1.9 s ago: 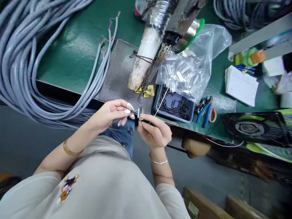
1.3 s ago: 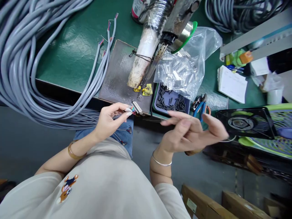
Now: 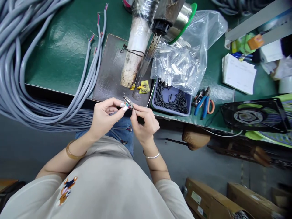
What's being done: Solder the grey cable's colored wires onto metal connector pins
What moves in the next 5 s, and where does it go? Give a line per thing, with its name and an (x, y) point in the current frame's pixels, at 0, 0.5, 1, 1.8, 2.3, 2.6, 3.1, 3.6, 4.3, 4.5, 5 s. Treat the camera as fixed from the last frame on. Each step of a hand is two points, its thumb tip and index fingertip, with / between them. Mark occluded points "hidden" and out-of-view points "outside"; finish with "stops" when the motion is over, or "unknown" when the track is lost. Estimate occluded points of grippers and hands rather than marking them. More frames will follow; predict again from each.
grey cable with colored wires: (119, 108) (119, 104) (121, 101) (123, 100) (122, 106) (122, 113) (119, 125) (118, 113) (120, 117) (119, 116) (118, 114)
metal pin connector: (129, 102) (131, 97) (133, 94) (133, 94) (134, 99) (136, 108) (132, 125) (130, 109) (132, 109) (134, 111) (130, 109)
thin solder wire: (152, 99) (154, 93) (155, 88) (154, 87) (156, 89) (158, 91) (161, 94) (163, 98) (158, 99) (156, 100) hidden
left hand: (128, 110)/(125, 109) (126, 103)/(125, 103) (129, 100)/(127, 101) (129, 100)/(126, 102) (127, 106)/(130, 105) (124, 116)/(132, 111) (124, 129)/(117, 125) (123, 118)/(118, 115) (125, 118)/(122, 117) (125, 118)/(125, 110) (128, 114)/(123, 113)
right hand: (133, 111)/(133, 114) (135, 107)/(135, 112) (135, 103)/(136, 108) (134, 104)/(135, 107) (138, 105)/(138, 109) (148, 107)/(147, 107) (170, 96)/(171, 99) (160, 108)/(161, 109) (131, 116)/(129, 116) (149, 122)/(149, 110) (137, 114)/(135, 117)

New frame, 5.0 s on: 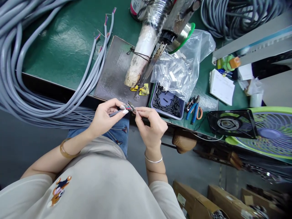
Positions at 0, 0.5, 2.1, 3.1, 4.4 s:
grey cable with colored wires: (120, 112) (122, 103) (122, 100) (118, 127) (120, 131)
metal pin connector: (132, 108) (132, 97) (132, 97) (130, 126) (128, 131)
grey cable with colored wires: (95, 43) (95, 43) (95, 43) (95, 43) (123, 105)
left hand: (129, 113)/(124, 111) (130, 104)/(124, 104) (130, 101)/(125, 101) (119, 131)/(121, 131) (133, 115)/(129, 113)
right hand: (138, 113)/(136, 116) (136, 109)/(137, 113) (135, 103)/(137, 106) (172, 128)/(197, 124) (175, 117)/(157, 115)

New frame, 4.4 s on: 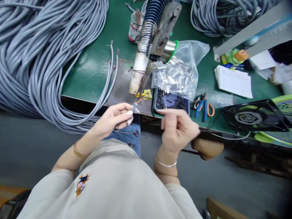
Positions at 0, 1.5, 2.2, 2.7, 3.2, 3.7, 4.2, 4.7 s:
grey cable with colored wires: (131, 110) (131, 116) (132, 118) (131, 116) (132, 118) (133, 119) (133, 121) (134, 122)
thin solder wire: (155, 103) (153, 101) (153, 100) (151, 99) (151, 100) stops
left hand: (136, 112)/(134, 113) (135, 118)/(133, 116) (134, 118)/(134, 118) (137, 117)/(131, 117) (139, 119)/(133, 118) (137, 119)/(134, 118) (137, 122)/(135, 123) (138, 123)/(135, 124)
right hand: (167, 111)/(156, 112) (139, 115)/(139, 118) (141, 115)/(140, 118) (138, 114)/(138, 116) (140, 114)/(140, 118) (139, 115)/(140, 117) (140, 118)/(141, 119) (139, 119)/(141, 120)

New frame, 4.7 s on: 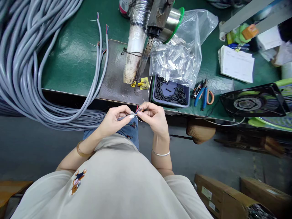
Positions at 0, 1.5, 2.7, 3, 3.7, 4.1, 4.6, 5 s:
grey cable with colored wires: (130, 116) (129, 115) (130, 112) (130, 115) (132, 113) (132, 116) (128, 113) (124, 110)
thin solder wire: (149, 91) (150, 92) (153, 98) (154, 103) (153, 101) (149, 94) stops
left hand: (134, 117)/(131, 118) (132, 115)/(132, 117) (135, 115)/(132, 113) (132, 118)/(131, 117) (139, 114)/(136, 114) (138, 117)/(134, 117) (133, 114)/(129, 114) (128, 110)/(124, 111)
right hand: (136, 112)/(137, 113) (136, 111)/(138, 114) (137, 116)/(133, 115) (135, 122)/(130, 119) (139, 114)/(138, 115) (138, 111)/(138, 117) (133, 112)/(132, 114) (138, 112)/(134, 113)

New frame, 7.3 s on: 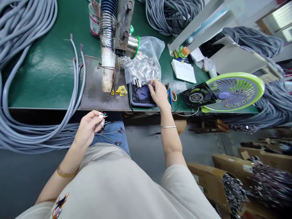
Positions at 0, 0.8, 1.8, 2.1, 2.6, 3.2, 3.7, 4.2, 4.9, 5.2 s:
grey cable with colored wires: (100, 116) (100, 117) (112, 113) (104, 126) (98, 128) (109, 116) (110, 116) (109, 115) (111, 116) (113, 118)
metal pin connector: hidden hidden (134, 104) (130, 105) (129, 106) (121, 108) (119, 109) (124, 110) (121, 110) (118, 111)
thin solder wire: hidden hidden (135, 91) (134, 92) (132, 92) (126, 94) (127, 95) (132, 94) (125, 92) (124, 93)
left hand: (105, 118)/(101, 118) (106, 117)/(102, 118) (117, 112)/(112, 115) (107, 125)/(106, 128) (98, 128)/(96, 130) (113, 115)/(109, 116) (114, 116)/(110, 117) (114, 114)/(109, 117) (116, 115)/(111, 118) (117, 117)/(113, 119)
right hand: (150, 86)/(149, 86) (148, 87)/(150, 89) (138, 106)/(139, 108) (134, 110)/(135, 110) (132, 113)/(132, 113) (121, 118)/(121, 119) (121, 118)/(121, 120) (127, 115)/(127, 116) (122, 117)/(121, 115) (121, 119)/(118, 118)

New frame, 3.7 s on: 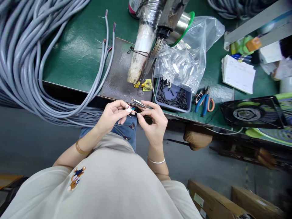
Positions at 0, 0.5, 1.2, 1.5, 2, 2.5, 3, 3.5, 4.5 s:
grey cable with colored wires: (128, 109) (127, 108) (129, 110) (130, 112) (129, 114) (129, 110) (130, 107) (130, 119) (128, 104)
metal pin connector: (139, 104) (145, 107) (142, 106) (138, 106) (141, 106) (145, 106) (140, 101) (148, 100) (139, 101)
thin solder wire: (153, 89) (160, 90) (153, 86) (151, 87) (153, 88) (160, 92) (156, 89) (159, 89) (155, 87)
left hand: (133, 111)/(127, 111) (133, 109)/(126, 110) (135, 110)/(128, 112) (136, 112)/(130, 113) (135, 115)/(132, 114) (134, 111)/(129, 111) (136, 108)/(131, 109) (129, 122)/(130, 122) (132, 105)/(127, 107)
right hand: (139, 114)/(138, 116) (147, 112)/(147, 115) (141, 114)/(141, 112) (138, 115)/(137, 114) (142, 114)/(142, 114) (147, 112)/(148, 114) (145, 109)/(146, 113) (152, 108)/(153, 111) (143, 109)/(143, 112)

